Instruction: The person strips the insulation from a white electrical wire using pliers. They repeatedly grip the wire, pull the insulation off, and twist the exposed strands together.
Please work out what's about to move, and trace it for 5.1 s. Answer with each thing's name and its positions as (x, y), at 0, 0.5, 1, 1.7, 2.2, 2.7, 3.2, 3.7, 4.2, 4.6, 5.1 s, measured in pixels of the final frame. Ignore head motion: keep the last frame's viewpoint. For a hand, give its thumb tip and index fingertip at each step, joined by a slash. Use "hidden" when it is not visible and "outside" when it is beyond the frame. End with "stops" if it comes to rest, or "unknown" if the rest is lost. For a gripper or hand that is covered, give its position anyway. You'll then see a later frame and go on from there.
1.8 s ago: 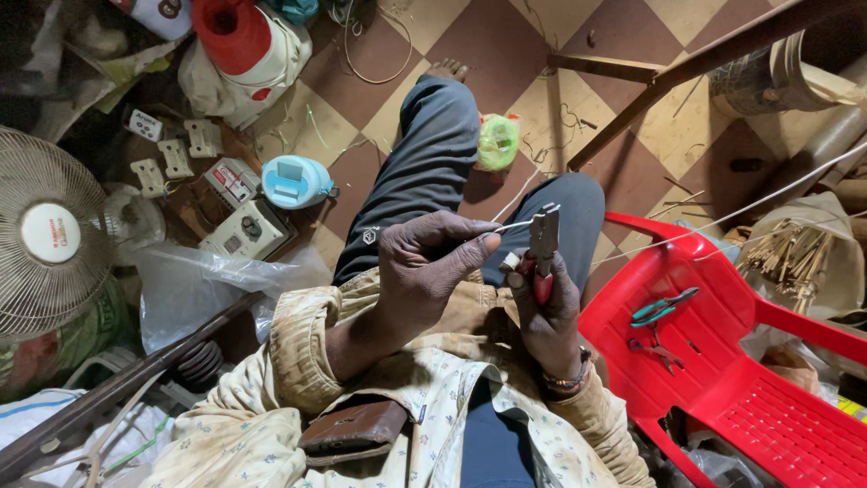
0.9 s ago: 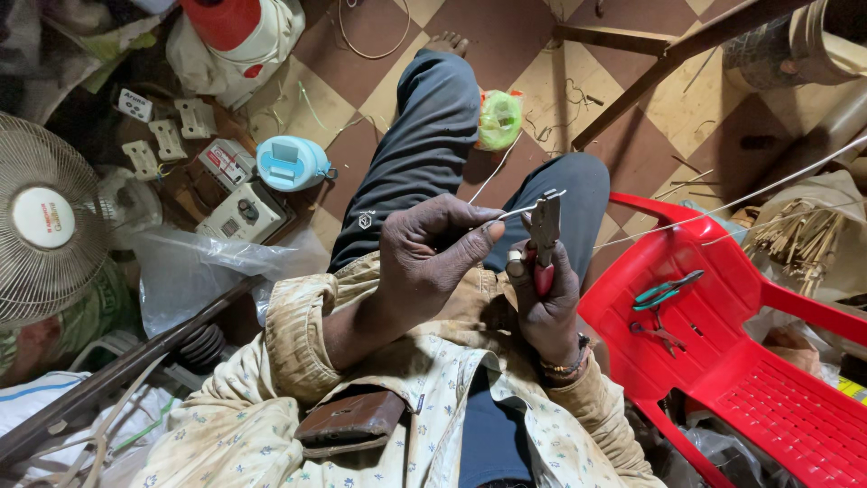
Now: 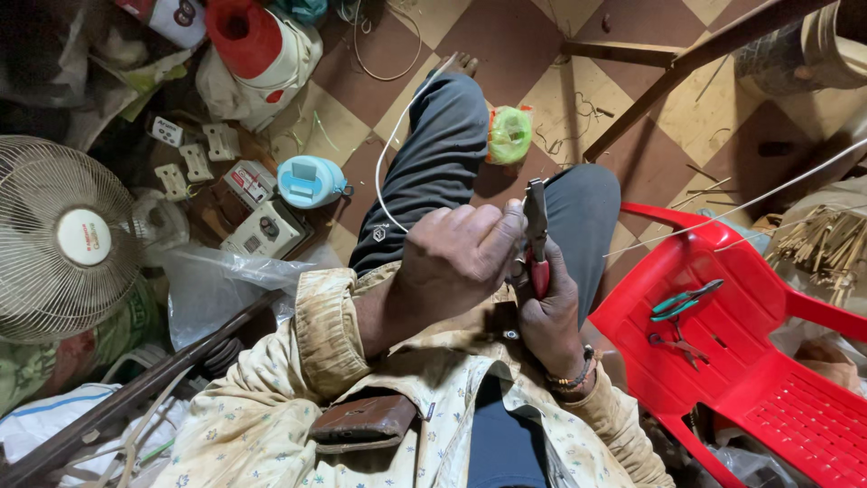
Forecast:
red-handled combination pliers: (536, 239) (531, 264) (545, 286) (581, 266) (569, 272) (555, 289) (557, 285) (538, 267) (540, 274) (541, 268) (551, 271)
white electrical wire: (396, 221) (423, 219) (408, 233) (359, 239) (367, 219) (353, 170) (366, 152) (403, 236) (540, 224) (541, 221) (396, 234)
left hand: (512, 240)/(514, 209) (494, 274)/(502, 269) (489, 304)/(496, 306) (491, 212)/(488, 203) (508, 225)/(505, 217) (491, 237)/(509, 228) (493, 232)/(517, 223) (511, 228)/(536, 206) (514, 233)/(534, 215) (516, 234)/(536, 215) (507, 232)/(541, 208)
right hand: (509, 265)/(521, 236) (516, 284)/(525, 244) (528, 299)/(539, 263) (549, 295)/(552, 264) (548, 304)/(545, 268) (548, 318)/(538, 294) (559, 332)/(541, 302) (525, 311)/(517, 269) (524, 325)/(518, 259) (522, 309)/(522, 259) (523, 304)/(528, 282)

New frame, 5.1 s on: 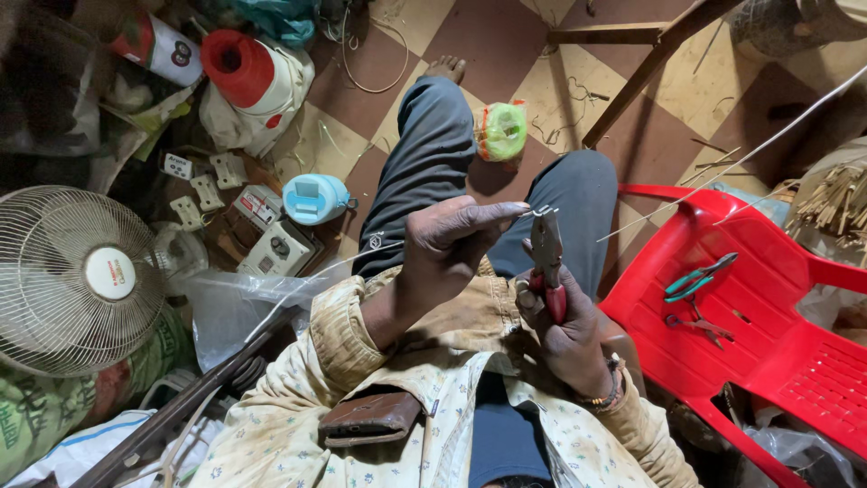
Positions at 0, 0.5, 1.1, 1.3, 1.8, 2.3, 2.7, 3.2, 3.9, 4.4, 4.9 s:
red-handled combination pliers: (549, 263) (559, 259) (552, 239) (550, 236) (546, 234) (519, 242) (522, 237) (523, 237) (524, 236) (524, 237) (527, 247)
white electrical wire: (386, 245) (368, 229) (394, 253) (397, 252) (397, 249) (371, 220) (374, 215) (382, 208) (374, 234) (354, 246) (356, 271)
left hand: (492, 230)/(517, 203) (487, 221)/(510, 195) (500, 229)/(525, 190) (504, 230)/(524, 187) (504, 230)/(515, 190) (480, 218)/(493, 181) (466, 230)/(491, 184) (484, 224)/(493, 189) (495, 207)/(498, 192) (491, 206)/(498, 199) (494, 217)/(504, 212)
right hand: (524, 299)/(526, 277) (542, 290)/(552, 241) (533, 254)/(566, 205) (534, 247)/(563, 200) (534, 245)/(538, 231) (510, 280)/(504, 268) (514, 282)/(509, 264) (517, 281)/(511, 244) (508, 262)/(510, 225) (512, 262)/(522, 226) (508, 276)/(506, 247)

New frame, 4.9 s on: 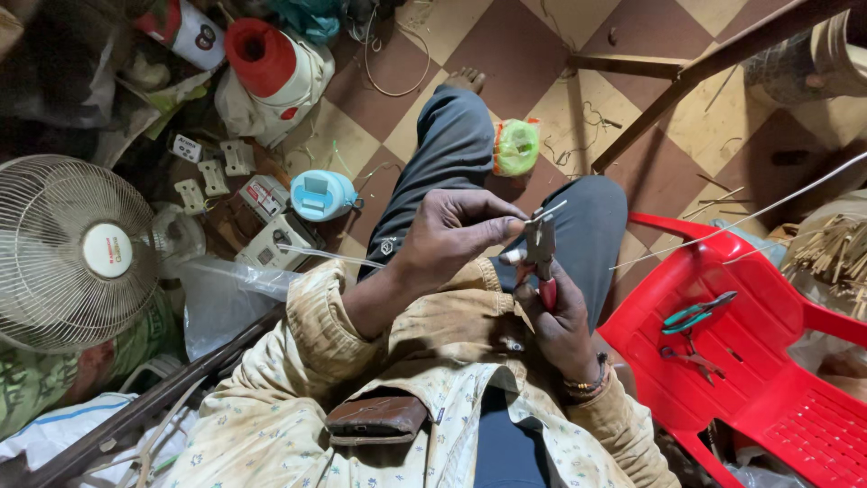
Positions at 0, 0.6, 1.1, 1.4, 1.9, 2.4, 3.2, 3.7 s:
red-handled combination pliers: (540, 260) (562, 263) (570, 259) (577, 246) (551, 249) (537, 238) (542, 234) (543, 242)
white electrical wire: (373, 264) (473, 316) (486, 319) (551, 226) (379, 280) (378, 271) (367, 238) (371, 238)
left hand: (518, 227)/(527, 222) (532, 244)/(537, 257) (537, 239)/(547, 251) (529, 236)/(542, 243) (498, 232)/(511, 218) (475, 254)/(519, 191) (476, 232)/(525, 184) (476, 237)/(527, 192)
right hand: (519, 287)/(520, 258) (536, 260)/(569, 224) (550, 250)/(557, 233) (556, 245)/(563, 232) (531, 268)/(547, 226) (526, 271)/(527, 230) (529, 265)/(536, 227) (533, 266)/(543, 228)

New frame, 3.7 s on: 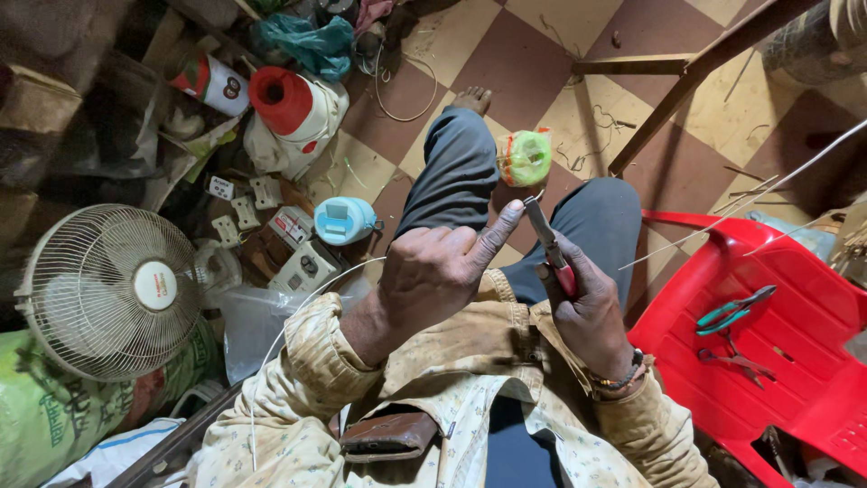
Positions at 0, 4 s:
red-handled combination pliers: (550, 247) (583, 260)
left hand: (476, 248)/(517, 199) (459, 221)/(454, 218)
right hand: (543, 272)/(548, 232) (564, 282)/(564, 271)

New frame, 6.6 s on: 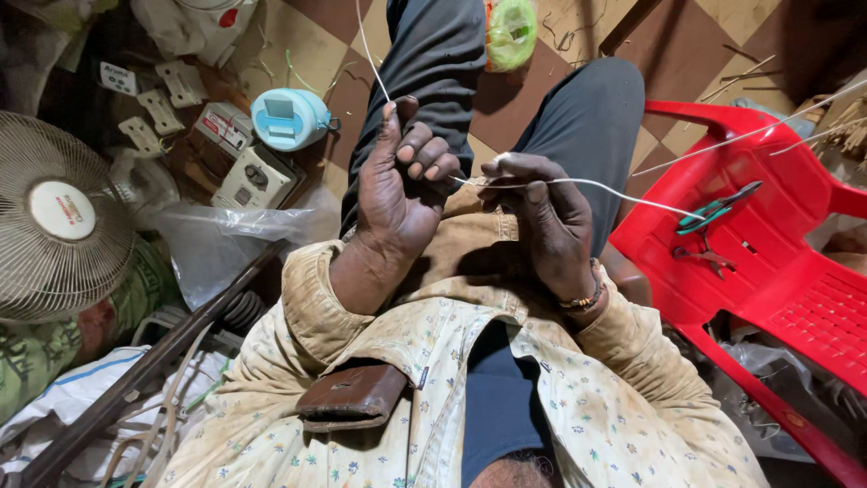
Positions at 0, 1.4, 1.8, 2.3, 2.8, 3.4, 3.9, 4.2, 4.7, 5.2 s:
white electrical wire: (463, 182) (507, 214) (503, 220) (505, 228) (491, 224) (516, 224) (534, 221) (583, 246) (619, 297) (670, 250)
left hand: (384, 113)/(410, 107) (465, 225)/(484, 212) (457, 211)/(481, 210) (451, 172)/(479, 190) (439, 150)/(462, 157) (486, 170)/(514, 157) (490, 184)/(511, 169) (472, 156)/(481, 150) (484, 157)/(486, 155) (477, 180)/(470, 162)
right hand: (532, 190)/(509, 165) (644, 182)/(624, 204) (685, 186)/(662, 198) (731, 191)/(692, 188) (694, 207)/(679, 186) (540, 236)/(533, 218) (557, 214)/(542, 216) (563, 245)/(546, 232) (619, 311)/(570, 309) (696, 256)/(643, 302)

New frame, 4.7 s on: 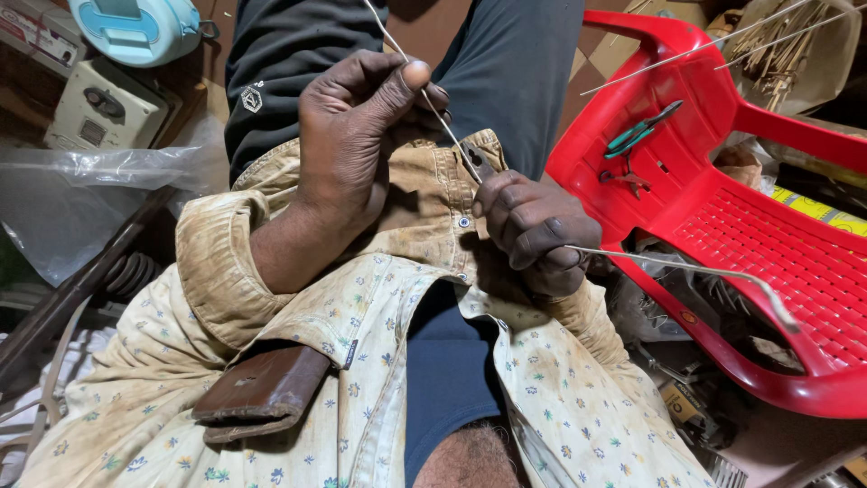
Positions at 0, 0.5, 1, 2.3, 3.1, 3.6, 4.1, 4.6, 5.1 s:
white electrical wire: (576, 248) (630, 190) (619, 185) (650, 199) (620, 196) (618, 181) (622, 206) (590, 237) (615, 206)
left hand: (413, 74)/(415, 71) (406, 107)/(395, 82) (404, 110)/(393, 94) (380, 92)/(379, 83) (405, 110)/(399, 87) (407, 125)/(395, 102) (403, 89)/(406, 76) (403, 76)/(409, 91) (433, 113)/(436, 95)
right hand: (578, 266)/(519, 261) (647, 192)/(591, 245) (623, 189)/(577, 244) (665, 203)/(602, 249) (633, 200)/(581, 250) (636, 184)/(596, 238) (640, 208)/(582, 253) (591, 248)/(544, 267) (623, 219)/(568, 255)

